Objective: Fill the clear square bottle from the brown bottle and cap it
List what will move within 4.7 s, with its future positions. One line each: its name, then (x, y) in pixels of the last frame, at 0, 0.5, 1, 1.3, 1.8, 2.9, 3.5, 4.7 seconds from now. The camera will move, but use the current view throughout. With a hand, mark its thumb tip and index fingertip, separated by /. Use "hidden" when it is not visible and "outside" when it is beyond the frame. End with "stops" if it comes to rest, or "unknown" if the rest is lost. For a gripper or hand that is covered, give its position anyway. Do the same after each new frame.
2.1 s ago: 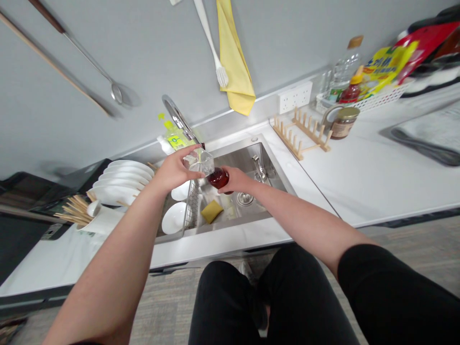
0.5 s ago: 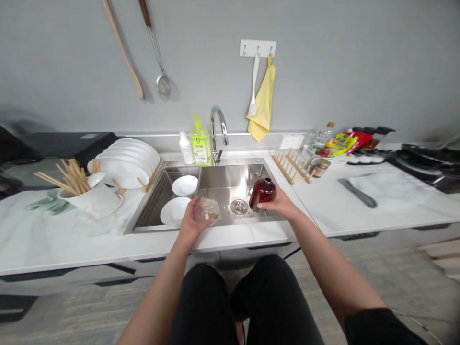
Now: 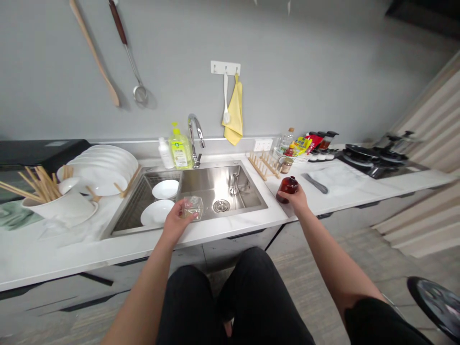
clear square bottle: (192, 208) (193, 208) (200, 211) (203, 211) (207, 212) (230, 267) (230, 305) (232, 311)
white pump cap with tube: (88, 234) (88, 234) (88, 234) (88, 234) (89, 236) (185, 269) (214, 302) (222, 305)
left hand: (197, 213)/(190, 202) (198, 214)/(188, 201) (204, 223)/(195, 205) (203, 225)/(197, 206) (100, 236)/(91, 231) (185, 286)/(184, 276) (212, 322)/(223, 311) (224, 323)/(233, 289)
right hand: (278, 192)/(287, 184) (283, 193)/(301, 184) (201, 224)/(203, 202) (203, 223)/(208, 207) (205, 220)/(209, 206) (224, 282)/(227, 253) (223, 328)/(220, 289) (230, 329)/(226, 297)

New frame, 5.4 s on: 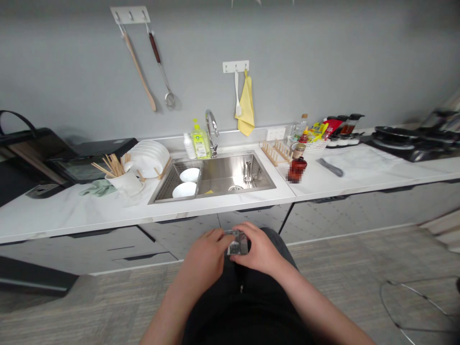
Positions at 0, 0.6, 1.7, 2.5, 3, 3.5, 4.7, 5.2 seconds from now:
clear square bottle: (238, 243) (239, 243) (241, 247) (233, 232) (232, 230) (129, 209) (130, 204) (130, 204)
white pump cap with tube: (231, 246) (232, 242) (234, 246) (231, 228) (232, 223) (124, 205) (124, 201) (124, 201)
left hand: (221, 249)/(235, 242) (232, 244)/(236, 226) (230, 248)/(237, 242) (235, 236)/(230, 218) (232, 240)/(225, 220) (139, 210)/(122, 211) (190, 192)/(187, 188) (138, 207)/(112, 211)
right hand: (234, 256)/(231, 232) (238, 257)/(235, 234) (236, 259)/(235, 236) (233, 245)/(235, 220) (236, 241)/(237, 215) (259, 223)/(260, 212) (252, 183)/(259, 188) (253, 185)/(259, 190)

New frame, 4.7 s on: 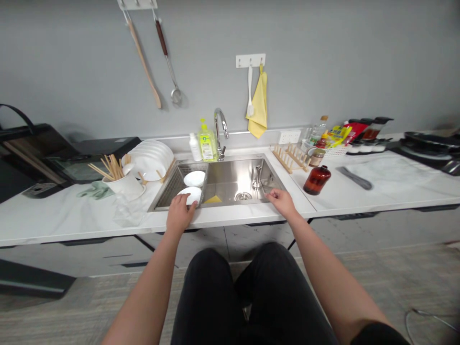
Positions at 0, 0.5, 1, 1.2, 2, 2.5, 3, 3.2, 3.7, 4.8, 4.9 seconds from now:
clear square bottle: (129, 215) (129, 215) (167, 231) (185, 240) (249, 308) (248, 290) (246, 283) (244, 292) (246, 299) (244, 281) (245, 278)
white pump cap with tube: (123, 210) (123, 210) (159, 225) (177, 232) (242, 286) (244, 273) (240, 273) (234, 274) (234, 288) (231, 269) (231, 268)
left hand: (194, 201)/(191, 196) (135, 217)/(105, 221) unknown
right hand: (265, 194)/(273, 201) (266, 196)/(273, 203) (267, 197)/(274, 202) (265, 203)/(272, 210) (250, 315)/(240, 264) (247, 302)/(242, 257) (244, 299)/(240, 255) (243, 305)/(237, 258) (244, 315)/(237, 262) (240, 294)/(238, 259) (240, 291)/(239, 256)

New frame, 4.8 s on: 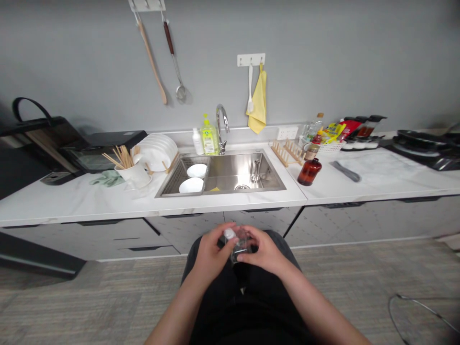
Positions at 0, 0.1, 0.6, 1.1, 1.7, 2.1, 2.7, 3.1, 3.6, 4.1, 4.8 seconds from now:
clear square bottle: (239, 246) (240, 245) (240, 238) (236, 236) (241, 236) (243, 239) (250, 218) (256, 198) (255, 195) (271, 196) (338, 203)
white pump cap with tube: (229, 235) (229, 234) (224, 230) (219, 225) (223, 231) (220, 237) (161, 211) (142, 202) (145, 197) hidden hidden
left hand: (235, 239)/(235, 226) (233, 237)/(235, 226) (228, 232)/(224, 221) (224, 228)/(219, 218) (230, 233)/(225, 229) (224, 238)/(219, 235) (171, 208)/(162, 210) (147, 198)/(141, 203) (151, 194)/(142, 196) (202, 186)/(197, 181) (317, 180)/(304, 162)
right hand: (236, 258)/(235, 233) (236, 256)/(236, 231) (237, 251)/(237, 226) (235, 248)/(235, 224) (241, 250)/(240, 224) (244, 251)/(241, 225) (247, 225)/(248, 207) (252, 203)/(257, 193) (252, 197)/(259, 189) (269, 202)/(272, 190) (337, 205)/(341, 198)

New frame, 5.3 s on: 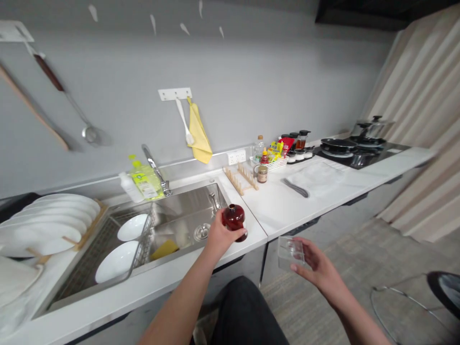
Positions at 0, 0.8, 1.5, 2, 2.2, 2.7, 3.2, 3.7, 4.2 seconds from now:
clear square bottle: (290, 253) (206, 311) outside outside outside outside outside outside (183, 299)
brown bottle: (234, 220) outside outside outside outside outside outside outside (138, 310)
left hand: (245, 231)/(229, 211) outside/(99, 323) outside outside outside outside outside outside (137, 326)/(142, 281)
right hand: (291, 262)/(292, 242) (201, 334)/(210, 284) outside/(208, 307) outside outside outside outside outside/(186, 330) (174, 327)/(180, 277)

